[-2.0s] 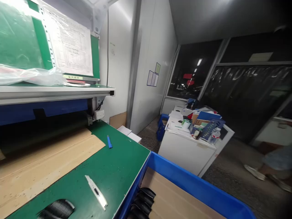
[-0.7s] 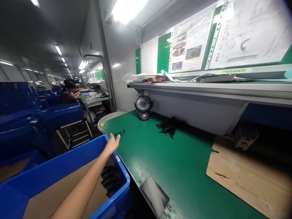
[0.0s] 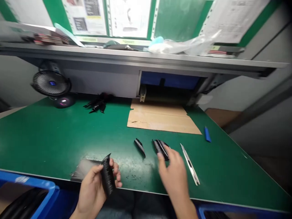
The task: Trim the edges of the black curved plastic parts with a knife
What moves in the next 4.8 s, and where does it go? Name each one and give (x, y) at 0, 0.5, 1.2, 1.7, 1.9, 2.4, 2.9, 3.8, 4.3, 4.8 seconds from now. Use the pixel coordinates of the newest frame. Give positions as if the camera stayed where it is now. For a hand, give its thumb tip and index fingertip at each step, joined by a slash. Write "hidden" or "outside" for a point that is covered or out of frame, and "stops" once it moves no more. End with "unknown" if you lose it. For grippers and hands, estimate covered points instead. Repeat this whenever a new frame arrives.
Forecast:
white utility knife: (191, 165) (176, 175) (140, 200) (140, 193) (140, 189) (149, 191) (138, 159) (137, 177) (136, 194) (152, 180)
black curved plastic part: (108, 175) (123, 170) (118, 173) (119, 171) (119, 172) (127, 173) (120, 151) stops
black curved plastic part: (140, 148) (140, 148) (140, 148) (140, 148) (140, 148) (140, 148) (140, 148) (120, 169) (118, 170) (117, 172)
left hand: (107, 163)/(112, 164) (114, 148)/(119, 152) (108, 148)/(116, 157) (108, 150)/(118, 160) (107, 150)/(115, 157) (116, 148)/(121, 154) (124, 136)/(125, 133) (111, 144)/(119, 145) (108, 145)/(117, 152) (107, 148)/(112, 149)

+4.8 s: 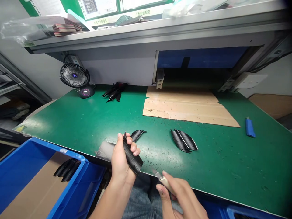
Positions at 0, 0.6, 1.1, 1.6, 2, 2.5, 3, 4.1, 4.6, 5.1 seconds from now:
white utility knife: (169, 169) (186, 159) (172, 179) (168, 184) (152, 181) (153, 178) (154, 176) hidden (190, 159) (188, 177)
black curved plastic part: (132, 156) (123, 132) (140, 136) stops
black curved plastic part: (179, 141) (179, 141) (153, 170) (143, 156) (141, 165) (142, 171) (143, 170) (130, 149) (174, 147) (160, 155)
left hand: (122, 134)/(127, 135) (127, 116)/(128, 122) (151, 142)/(156, 146) (129, 132)/(129, 146) (122, 139)/(125, 159) (124, 145)/(126, 166) (126, 145)/(128, 166) (118, 130)/(117, 143) (156, 145)/(149, 137) (154, 139)/(152, 136)

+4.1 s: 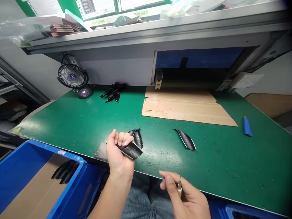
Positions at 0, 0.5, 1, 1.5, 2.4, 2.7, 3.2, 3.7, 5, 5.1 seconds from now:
white utility knife: hidden (190, 159) (189, 178) (152, 178) (168, 181) (174, 182) (189, 193) (173, 181) hidden hidden
black curved plastic part: (130, 150) (174, 147) (159, 156) (140, 165) (140, 167) (142, 165) (140, 165) (144, 163) (141, 165) (141, 164)
left hand: (117, 131)/(116, 144) (156, 145)/(148, 138) (154, 140)/(151, 137) (118, 140)/(124, 158) (120, 144)/(126, 163) (124, 142)/(127, 159) (123, 140)/(125, 158) (128, 138)/(128, 153) (124, 142)/(126, 159) (123, 141)/(124, 157)

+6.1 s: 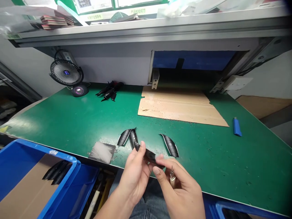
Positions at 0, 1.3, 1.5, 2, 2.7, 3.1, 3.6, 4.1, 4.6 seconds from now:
white utility knife: (173, 178) (184, 149) stops
black curved plastic part: (133, 137) (123, 168) (113, 162) (98, 153) (87, 155) (95, 163) (108, 150) (103, 143) (98, 141)
black curved plastic part: (150, 157) (162, 143) stops
left hand: (143, 142)/(147, 148) (122, 166)/(125, 165) (102, 165)/(105, 162) (82, 130)/(83, 128) (80, 131)/(81, 130) (78, 130)/(80, 130) (79, 130)/(81, 130) stops

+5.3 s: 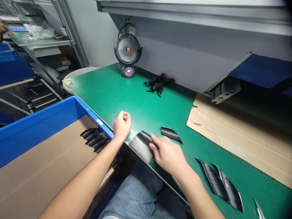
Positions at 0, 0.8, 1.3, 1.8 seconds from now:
black curved plastic part: (146, 139) (148, 142) (154, 148) (181, 156)
left hand: (129, 115)/(130, 116) (130, 116)/(130, 117) (129, 116)/(130, 117) (176, 139)/(178, 140)
right hand: (155, 145)/(152, 137) (156, 149)/(154, 140) (163, 153)/(160, 148) (196, 164)/(187, 158)

